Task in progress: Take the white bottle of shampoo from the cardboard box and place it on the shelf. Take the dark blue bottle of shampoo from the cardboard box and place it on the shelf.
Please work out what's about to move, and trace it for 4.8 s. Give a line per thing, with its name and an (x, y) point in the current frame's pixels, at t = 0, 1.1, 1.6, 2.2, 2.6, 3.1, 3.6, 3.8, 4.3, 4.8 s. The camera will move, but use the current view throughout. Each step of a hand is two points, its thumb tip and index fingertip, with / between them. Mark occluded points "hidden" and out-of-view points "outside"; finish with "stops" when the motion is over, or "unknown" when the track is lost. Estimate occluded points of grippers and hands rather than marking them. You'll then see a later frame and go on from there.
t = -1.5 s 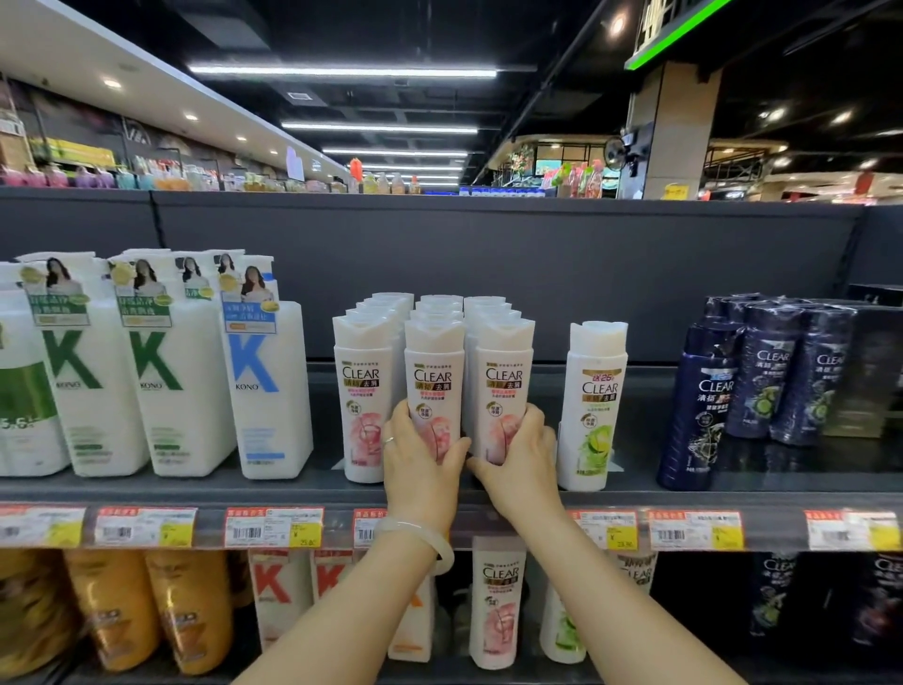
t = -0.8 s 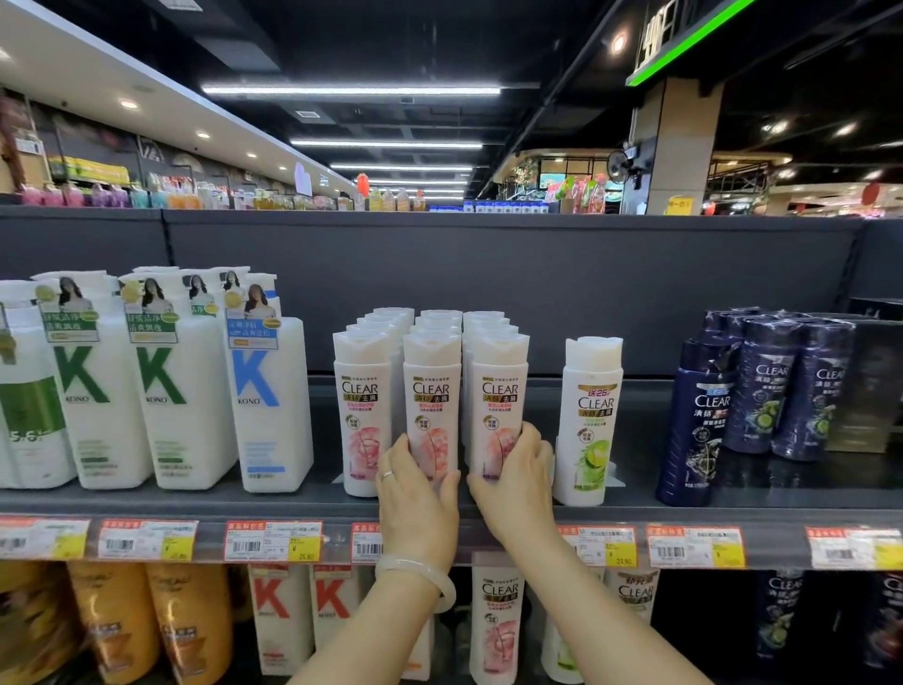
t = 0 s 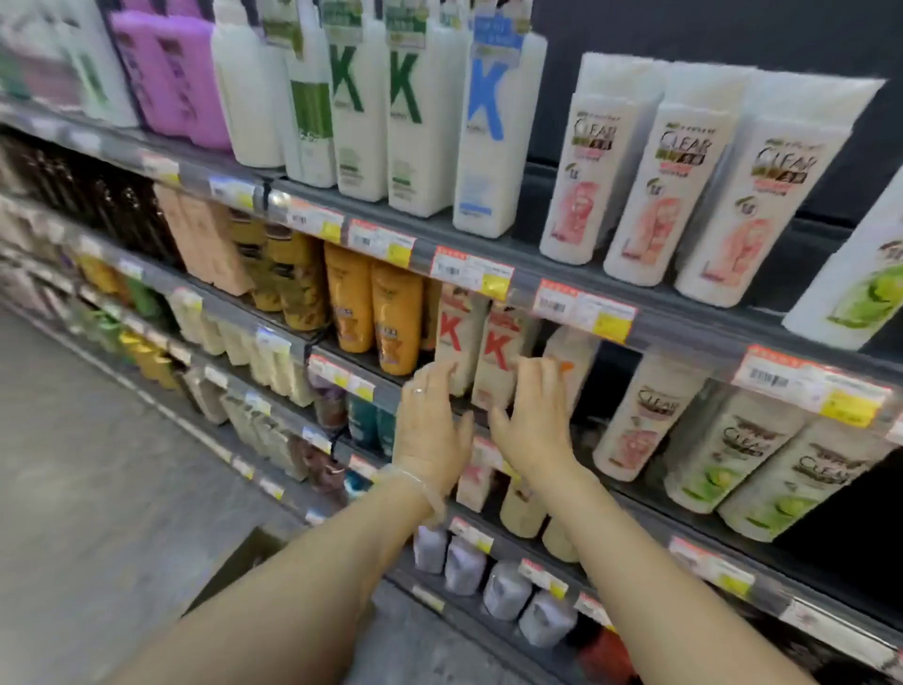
dark blue CLEAR shampoo bottle: hidden (238, 576) (238, 576) (247, 581) (248, 590) (249, 596) (243, 573) (243, 554) (239, 463) (256, 384)
dark blue CLEAR shampoo bottle: hidden (261, 601) (261, 601) (273, 606) (272, 613) (273, 608) (276, 583) (277, 564) (272, 488) (291, 433)
left hand: (466, 410)/(453, 364) (184, 531)/(189, 514) (217, 598)/(218, 586) (245, 602)/(242, 585) (243, 606)/(242, 591) (251, 609)/(242, 598) (245, 592)/(240, 571) (246, 575)/(242, 554) (233, 491)/(236, 466) (255, 418)/(254, 369)
right hand: (496, 402)/(507, 367) (253, 562)/(280, 549) (238, 606)/(265, 604) (259, 607)/(279, 613) (262, 608)/(288, 610) (264, 606)/(278, 604) (255, 579)/(282, 573) (262, 560)/(283, 554) (258, 489)/(271, 477) (277, 413)/(303, 400)

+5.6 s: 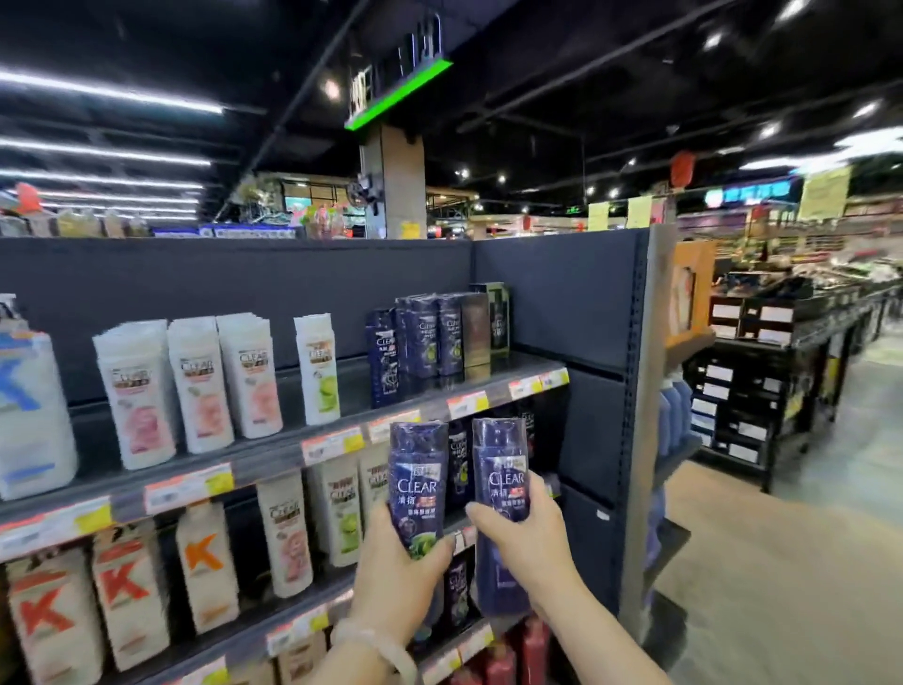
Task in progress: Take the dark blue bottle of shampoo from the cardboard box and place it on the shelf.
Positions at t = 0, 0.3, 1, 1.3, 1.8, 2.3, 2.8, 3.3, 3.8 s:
dark blue CLEAR shampoo bottle: (418, 508) (452, 394) (431, 337) (433, 345) (435, 345) (434, 344) (433, 342) (434, 342) (447, 335)
dark blue CLEAR shampoo bottle: (501, 514) (505, 395) (474, 329) (467, 339) (462, 341) (459, 341) (457, 340) (457, 339) (472, 331)
left hand: (453, 534)/(414, 496) (478, 408)/(452, 383) (449, 344)/(427, 331) (451, 353)/(422, 339) (453, 365)/(424, 344) (446, 365)/(428, 350) (445, 363)/(426, 349) (445, 363)/(425, 348) (460, 383)/(441, 360)
right hand: (468, 504)/(490, 469) (483, 393)/(494, 374) (456, 331)/(468, 316) (451, 342)/(462, 325) (450, 364)/(466, 338) (448, 366)/(461, 350) (447, 365)/(461, 347) (447, 365)/(461, 346) (461, 362)/(469, 339)

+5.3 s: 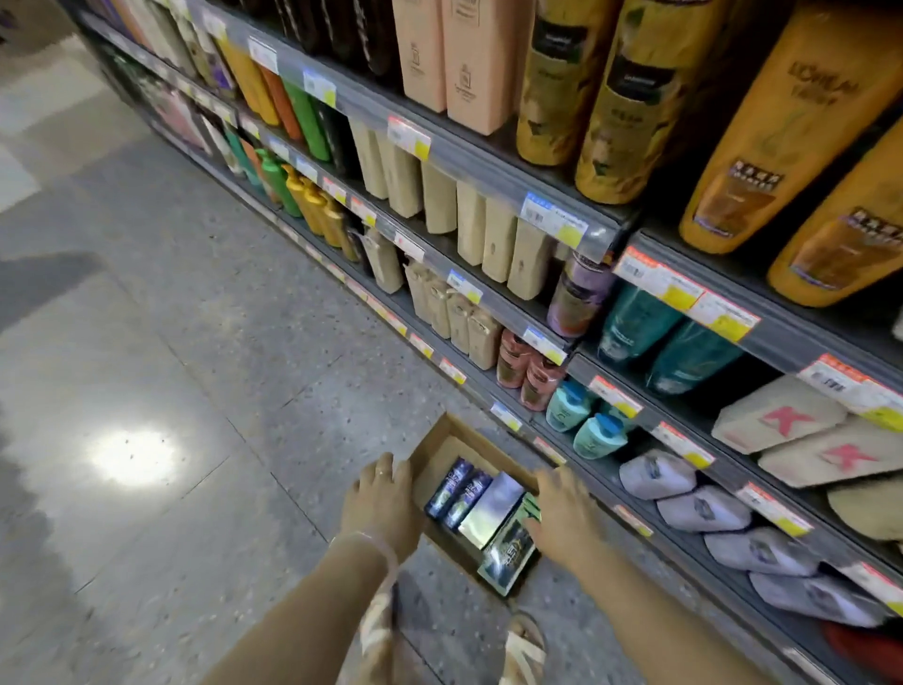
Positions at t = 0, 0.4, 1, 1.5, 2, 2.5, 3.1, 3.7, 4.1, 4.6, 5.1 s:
dark blue CLEAR shampoo bottle: (449, 489) (449, 489) (449, 489) (448, 482) (437, 471) (461, 402) (661, 308) hidden hidden hidden hidden
dark blue CLEAR shampoo bottle: (467, 501) (467, 501) (467, 501) (466, 495) (462, 489) (511, 431) (827, 462) hidden hidden hidden hidden
left hand: (425, 508)/(408, 459) (421, 446)/(422, 411) (434, 489)/(439, 461) (444, 496)/(438, 475) (439, 488)/(432, 468) (465, 430)/(462, 400) (681, 389)/(673, 285) unknown
right hand: (520, 512)/(534, 468) (473, 469)/(504, 448) (445, 498)/(467, 492) (456, 499)/(481, 490) (448, 484)/(471, 490) (487, 435)/(522, 422) (724, 399)/outside unknown

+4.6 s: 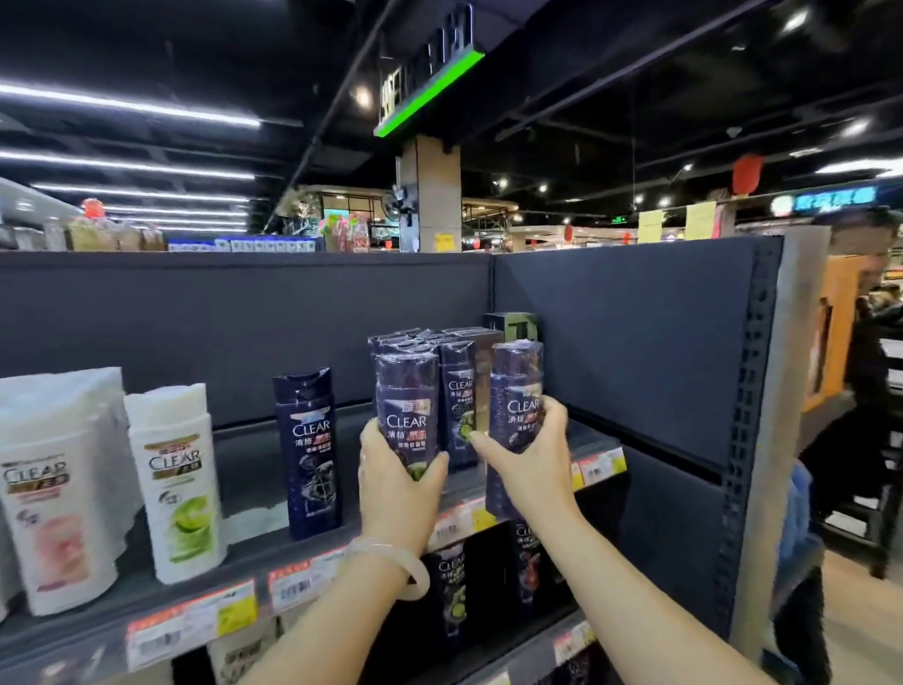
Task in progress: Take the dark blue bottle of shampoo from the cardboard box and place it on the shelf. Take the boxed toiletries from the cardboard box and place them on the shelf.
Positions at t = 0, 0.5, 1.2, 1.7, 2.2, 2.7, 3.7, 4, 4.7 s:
dark blue CLEAR shampoo bottle: (408, 438) (415, 423) (422, 425) (430, 421) (430, 419) (441, 417) hidden hidden hidden
dark blue CLEAR shampoo bottle: (515, 428) (477, 409) (473, 413) (473, 411) (472, 409) (484, 406) hidden hidden hidden
left hand: (444, 448)/(393, 412) (445, 426)/(402, 405) (446, 460)/(400, 405) (454, 457)/(415, 404) (451, 464)/(407, 399) (452, 492)/(430, 440) unknown
right hand: (470, 431)/(524, 392) (442, 412)/(486, 379) (453, 447)/(478, 394) (454, 455)/(476, 393) (455, 459)/(477, 393) (467, 464)/(466, 420) outside unknown

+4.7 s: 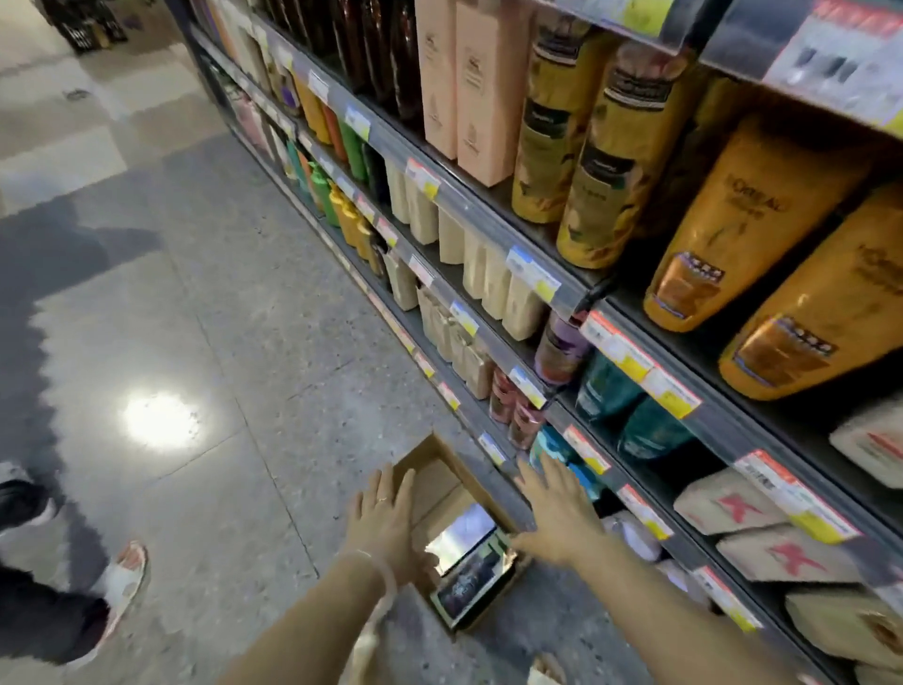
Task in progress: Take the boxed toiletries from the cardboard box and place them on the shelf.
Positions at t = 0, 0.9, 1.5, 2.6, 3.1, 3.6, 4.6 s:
shiny purple-brown toiletry box: (460, 538) (466, 530) (456, 528) (460, 472) (494, 449) (659, 666) hidden
green and black toiletry box: (474, 579) (473, 579) (475, 586) (510, 524) (584, 544) outside hidden
left hand: (439, 549)/(409, 460) (457, 554)/(450, 515) (459, 550)/(446, 521) (472, 500)/(454, 463) (509, 499)/(492, 443) outside/(647, 636) unknown
right hand: (508, 530)/(522, 448) (459, 564)/(502, 562) (454, 562)/(500, 575) (481, 509)/(525, 522) (535, 525)/(607, 540) outside unknown

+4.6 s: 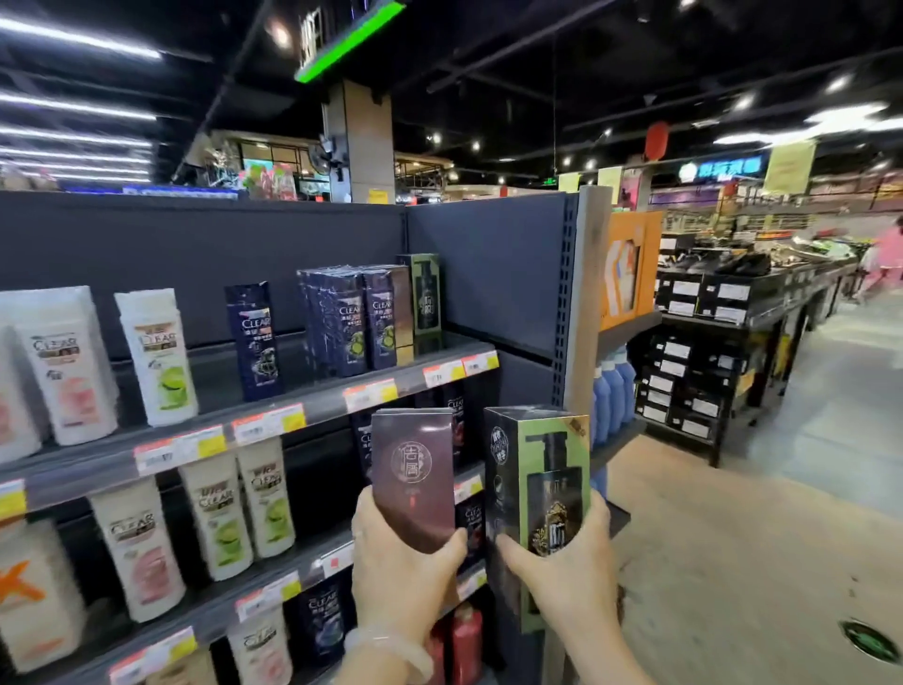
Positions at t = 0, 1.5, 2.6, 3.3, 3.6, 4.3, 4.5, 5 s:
shiny purple-brown toiletry box: (413, 494) hidden (431, 292) (408, 313) stops
green and black toiletry box: (542, 511) hidden (445, 297) stops

